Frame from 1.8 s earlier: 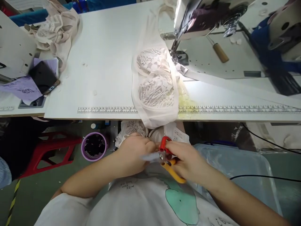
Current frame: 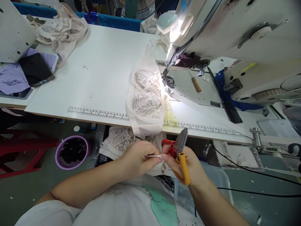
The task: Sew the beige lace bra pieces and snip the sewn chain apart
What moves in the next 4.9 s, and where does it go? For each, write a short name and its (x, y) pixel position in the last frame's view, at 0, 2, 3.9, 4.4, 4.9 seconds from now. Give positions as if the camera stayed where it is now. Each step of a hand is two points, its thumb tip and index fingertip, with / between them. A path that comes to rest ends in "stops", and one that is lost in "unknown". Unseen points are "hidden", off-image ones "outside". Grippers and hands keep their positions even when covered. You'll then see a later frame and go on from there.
red and yellow handled scissors: (179, 153) (178, 199) (167, 138) (79, 137) (119, 148)
beige lace bra: (158, 164) (127, 173) (154, 155) stops
beige lace bra: (147, 94) (147, 94) (118, 136) (30, 133) (106, 129)
left hand: (160, 160)/(154, 163) (97, 167)/(96, 167) unknown
right hand: (162, 154)/(166, 160) (163, 196)/(164, 204) (153, 139)/(156, 135) (85, 146)/(82, 141) (125, 162)/(121, 160)

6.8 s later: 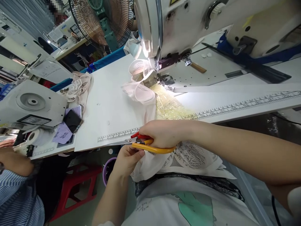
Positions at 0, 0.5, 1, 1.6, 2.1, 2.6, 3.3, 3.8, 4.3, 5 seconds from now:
red and yellow handled scissors: (135, 143) (134, 145) (173, 144) (161, 161) (160, 160) (186, 161) (231, 164) (188, 176) (180, 166) (184, 165)
beige lace bra: (148, 164) (148, 166) (144, 165) (142, 170) (142, 171) (185, 189) (178, 174) (171, 175) (169, 174) (163, 175)
left hand: (145, 153)/(146, 144) (145, 153)/(145, 148) (139, 151)/(140, 154) (142, 154)/(141, 159) (141, 154)/(139, 160) (190, 187)/(189, 177) (151, 170)/(151, 171) (165, 173)/(164, 173) (167, 173)/(160, 178) (147, 169)/(150, 170)
right hand: (148, 147)/(152, 143) (148, 149)/(151, 145) (157, 157)/(162, 149) (160, 176)/(173, 172) (159, 174)/(171, 170) unknown

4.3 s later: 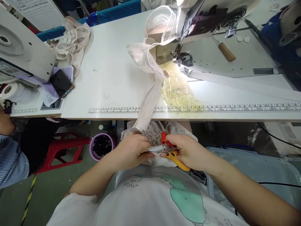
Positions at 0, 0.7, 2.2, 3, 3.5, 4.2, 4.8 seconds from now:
red and yellow handled scissors: (168, 151) (172, 151) (228, 158) (210, 141) (186, 149) (172, 170) (201, 187)
beige lace bra: (155, 155) (150, 155) (184, 161) (180, 159) (158, 147) (147, 167) (152, 176)
left hand: (154, 154)/(146, 157) (135, 148)/(138, 149) (188, 148)/(189, 153) (185, 147)/(170, 154) (150, 130)/(149, 131) (137, 174)/(126, 178) (129, 188)/(121, 193)
right hand: (166, 153)/(174, 153) (165, 153)/(175, 152) (194, 148)/(203, 148) (184, 142)/(189, 141) (177, 155)/(178, 152) (174, 173)/(174, 172) (179, 185)/(187, 187)

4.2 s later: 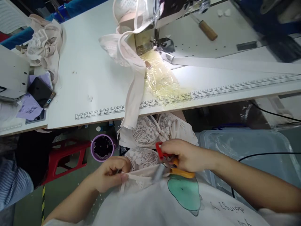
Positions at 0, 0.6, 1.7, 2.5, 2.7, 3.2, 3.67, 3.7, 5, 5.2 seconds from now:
red and yellow handled scissors: (166, 164) (196, 175) (174, 161) (174, 166) (174, 165) (167, 161) (155, 164) (154, 165) (169, 169) (174, 163)
beige lace bra: (141, 166) (148, 173) (137, 159) (140, 158) (140, 157) (139, 157) (134, 157) (134, 157) (137, 161) (144, 162)
left hand: (130, 176)/(121, 181) (126, 190)/(120, 195) (115, 171)/(122, 174) (117, 165)/(124, 162) (118, 163)/(125, 161) (122, 164)/(126, 164) (121, 165)/(125, 164) (120, 166)/(124, 165) (120, 165)/(124, 168) (127, 160)/(125, 163)
right hand: (168, 166)/(168, 166) (176, 177)/(183, 177) (160, 160)/(164, 162) (163, 164)/(159, 165) (165, 164)/(160, 165) (156, 161)/(163, 161) (154, 155)/(155, 156) (153, 155)/(155, 156) (155, 161)/(156, 167) (163, 164)/(165, 166)

